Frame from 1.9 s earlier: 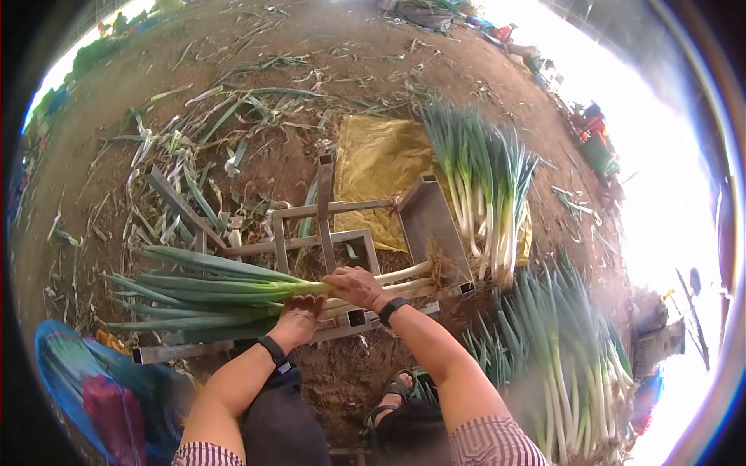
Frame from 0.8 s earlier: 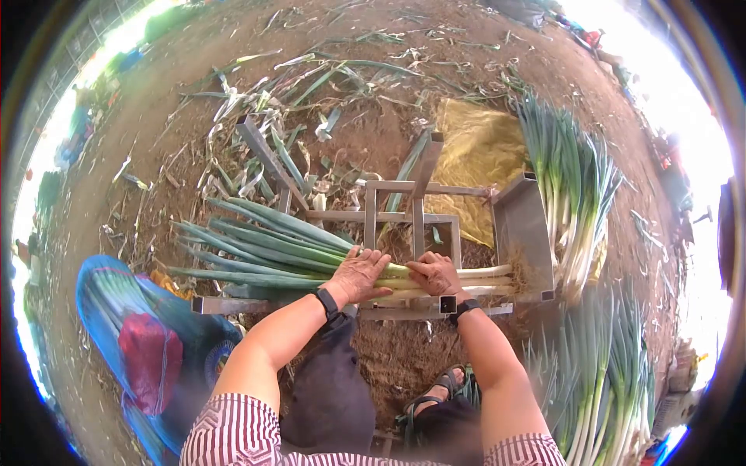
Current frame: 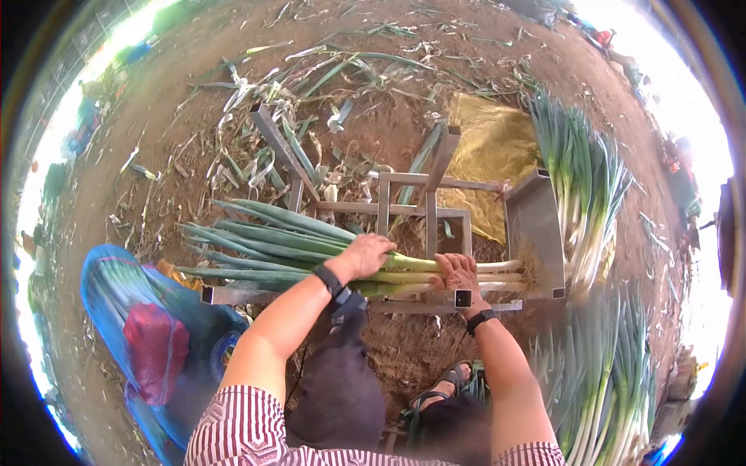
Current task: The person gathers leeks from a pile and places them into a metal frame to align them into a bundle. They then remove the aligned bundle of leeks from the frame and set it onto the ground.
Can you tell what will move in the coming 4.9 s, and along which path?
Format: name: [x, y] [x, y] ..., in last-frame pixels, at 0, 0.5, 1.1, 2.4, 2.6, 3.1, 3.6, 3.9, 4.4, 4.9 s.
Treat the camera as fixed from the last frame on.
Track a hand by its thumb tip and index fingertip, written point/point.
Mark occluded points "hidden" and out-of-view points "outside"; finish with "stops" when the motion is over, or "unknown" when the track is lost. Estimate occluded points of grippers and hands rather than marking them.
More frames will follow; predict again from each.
left hand: [387, 260]/[394, 247] [376, 269]/[387, 249] [376, 267]/[389, 248] [383, 266]/[389, 246] [384, 266]/[388, 247] [385, 298]/[387, 247] [365, 296]/[368, 246] [364, 302]/[369, 247] [372, 298]/[378, 250] [373, 298]/[380, 249]

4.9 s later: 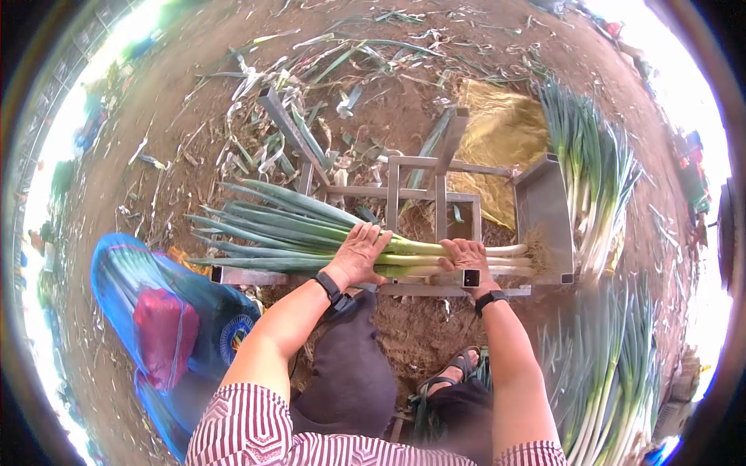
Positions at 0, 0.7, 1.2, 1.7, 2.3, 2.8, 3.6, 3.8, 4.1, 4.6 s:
bundle of leeks: [367, 255] [369, 256] [371, 257] [372, 256] [382, 258] [397, 258] [409, 249] [408, 249] [404, 251] [394, 252]
leek with long blue-green leaves: [375, 240] [375, 234] [380, 243] [379, 246] [390, 248] hidden hidden hidden hidden hidden
leek with broad dark green leaves: hidden hidden hidden hidden hidden hidden outside outside outside [664, 417]
left hand: [382, 280]/[390, 231] [374, 249]/[379, 222] [372, 245]/[383, 237] [393, 273]/[385, 241] [404, 282]/[412, 242] [400, 276]/[410, 239] [395, 263]/[406, 227] [394, 263]/[407, 228] [401, 269]/[408, 233] [404, 278]/[409, 240]
right hand: [442, 263]/[444, 244] [446, 253]/[442, 244] [447, 255]/[443, 246] [446, 252]/[451, 248] [446, 255]/[449, 245] [620, 393]/[618, 385] outside outside outside [646, 429]/[647, 407]

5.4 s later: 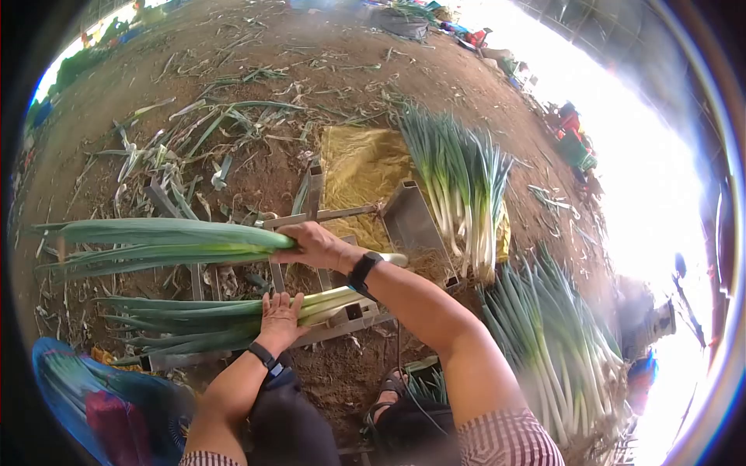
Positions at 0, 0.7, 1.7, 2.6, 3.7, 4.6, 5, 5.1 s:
bundle of leeks: [274, 315] [273, 316] [261, 318] [267, 315] [292, 307] [293, 304] stops
leek with broad dark green leaves: [259, 241] [271, 277] [264, 289] [272, 294] hidden hidden hidden hidden
leek with a bent, dry-tipped leaf: hidden hidden hidden hidden hidden [525, 445] [575, 417] [592, 393]
left hand: [307, 329]/[300, 295] [307, 328]/[300, 295] [298, 329]/[294, 299] [292, 306]/[291, 290] [288, 299]/[288, 284] stops
right hand: [274, 260]/[274, 239] [292, 285]/[290, 272] [307, 293]/[299, 284] [339, 292]/[332, 276] [558, 400]/[549, 403] [527, 465]/[521, 465] [573, 438]/[552, 439] [595, 410]/[572, 412]

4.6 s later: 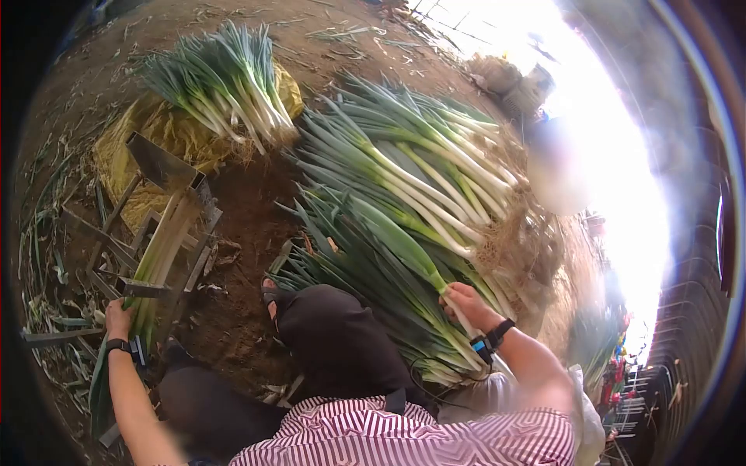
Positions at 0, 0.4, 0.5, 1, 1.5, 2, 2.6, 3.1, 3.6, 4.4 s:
bundle of leeks: [139, 309] [137, 307] [140, 306] [136, 320] [131, 332] stops
leek with a bent, dry-tipped leaf: [427, 270] [431, 217] [412, 178] hidden [47, 312] [104, 314] [113, 312] stops
right hand: [448, 290]/[443, 293] [453, 244]/[421, 259] [438, 197]/[401, 217] unknown

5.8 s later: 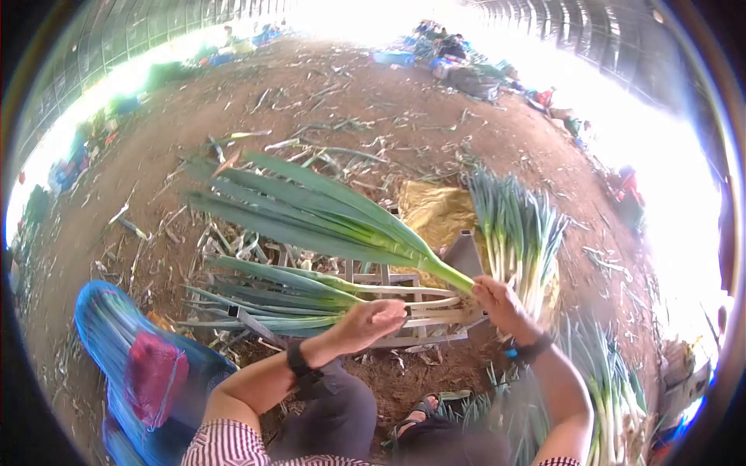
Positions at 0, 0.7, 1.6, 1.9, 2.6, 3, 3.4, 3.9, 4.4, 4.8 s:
leek with a bent, dry-tipped leaf: [396, 247] [495, 272] [542, 321] [493, 338] [438, 321] [421, 319] [548, 249] hidden hidden hidden
left hand: [398, 312]/[402, 307] [531, 292]/[527, 279] [551, 371]/[560, 347] [511, 378]/[518, 351] [461, 357]/[464, 336] [446, 348]/[451, 327] [435, 351]/[449, 342] [384, 348]/[393, 348] [428, 390]/[434, 388] [451, 398]/[454, 399]
right hand: [473, 290]/[471, 288] [528, 410]/[522, 403] [540, 400]/[543, 384] [518, 419]/[522, 400] [488, 410]/[496, 399] [488, 404]/[486, 403] [552, 323]/[543, 328] [543, 379]/[540, 376] [642, 438]/[636, 438] outside

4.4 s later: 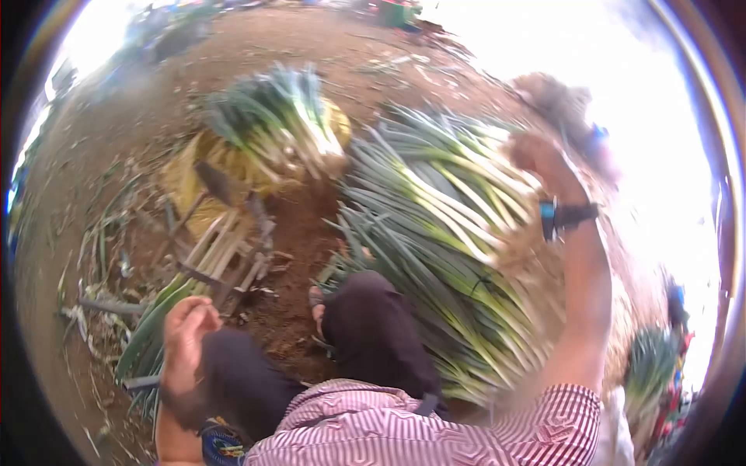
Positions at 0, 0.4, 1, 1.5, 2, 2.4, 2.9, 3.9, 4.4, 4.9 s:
thick leek with long white stalk: hidden [462, 323] [459, 324] [411, 271] [406, 254] [504, 185] [202, 237] [141, 275] [166, 281] [175, 290]
thin leek: hidden hidden hidden [409, 294] [376, 294] [432, 275] hidden hidden hidden hidden
left hand: [201, 307]/[206, 302] [227, 295]/[235, 293] [265, 314]/[272, 313] [379, 330]/[376, 307] [399, 307]/[394, 281] [447, 305]/[449, 290] [211, 252]/[226, 223] [141, 282]/[131, 270] [170, 283]/[157, 275] [170, 290]/[166, 282]
right hand: [518, 149]/[510, 155] [481, 357]/[487, 343] [475, 351]/[481, 345] [431, 334]/[430, 308] [445, 306]/[439, 303] [521, 246]/[496, 248] [315, 273]/[306, 266] [205, 202]/[205, 201] [226, 206]/[227, 208] [230, 210]/[234, 210]

